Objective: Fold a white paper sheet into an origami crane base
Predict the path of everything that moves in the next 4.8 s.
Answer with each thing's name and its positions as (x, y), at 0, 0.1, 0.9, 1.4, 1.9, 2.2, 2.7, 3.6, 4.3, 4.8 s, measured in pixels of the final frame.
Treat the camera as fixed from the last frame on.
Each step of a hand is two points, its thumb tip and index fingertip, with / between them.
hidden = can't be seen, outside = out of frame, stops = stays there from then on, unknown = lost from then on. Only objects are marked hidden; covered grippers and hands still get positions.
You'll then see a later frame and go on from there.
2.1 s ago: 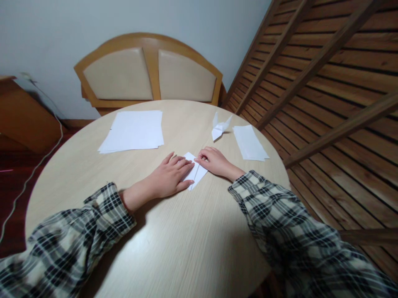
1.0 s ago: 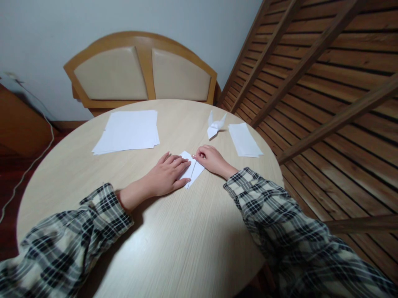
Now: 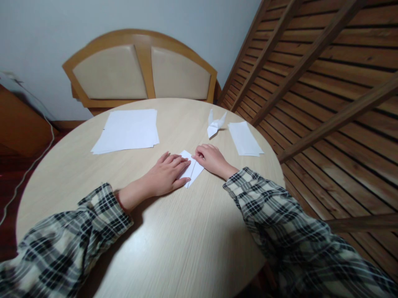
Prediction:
right hand: (193, 156)/(197, 158) (194, 154)/(197, 158) (192, 156)/(199, 158) (192, 156)/(198, 158) (192, 158)/(197, 159) (192, 157)/(197, 159) (192, 159)/(198, 160) (192, 160)/(198, 162) (190, 161)/(197, 163) (190, 165)/(197, 163)

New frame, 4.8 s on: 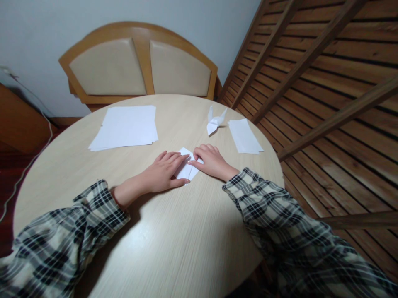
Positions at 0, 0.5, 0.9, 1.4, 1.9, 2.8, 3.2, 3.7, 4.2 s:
right hand: (188, 162)/(196, 161) (187, 164)/(196, 161) (187, 163)/(196, 161) (187, 166)/(196, 161) (186, 167)/(196, 162) (185, 171)/(196, 162) (184, 171)/(196, 163) (184, 170)/(196, 163) (183, 173)/(196, 162)

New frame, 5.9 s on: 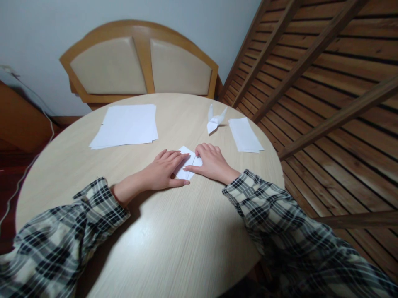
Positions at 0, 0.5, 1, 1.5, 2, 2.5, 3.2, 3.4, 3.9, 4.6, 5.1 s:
left hand: (188, 183)/(189, 157) (188, 183)/(188, 156) (189, 183)/(190, 156) (189, 184)/(190, 157) (189, 184)/(189, 156) (188, 185)/(189, 155) (189, 184)/(187, 153) (188, 184)/(186, 154) (190, 179)/(186, 157) (190, 188)/(187, 155) (178, 167)/(189, 161)
right hand: (184, 169)/(196, 157) (188, 160)/(199, 155) (193, 153)/(200, 153) (194, 151)/(200, 152) (192, 148)/(200, 153) (191, 152)/(200, 153) (191, 159)/(189, 158) (189, 161)/(189, 159) (189, 165)/(188, 158) (189, 165)/(189, 159) (192, 159)/(192, 160)

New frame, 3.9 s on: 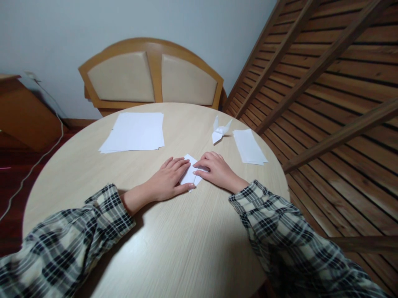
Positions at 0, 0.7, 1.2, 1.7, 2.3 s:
left hand: (194, 188)/(192, 165) (194, 198)/(193, 163) (183, 175)/(194, 170) (189, 184)/(193, 171) (171, 183)/(179, 169)

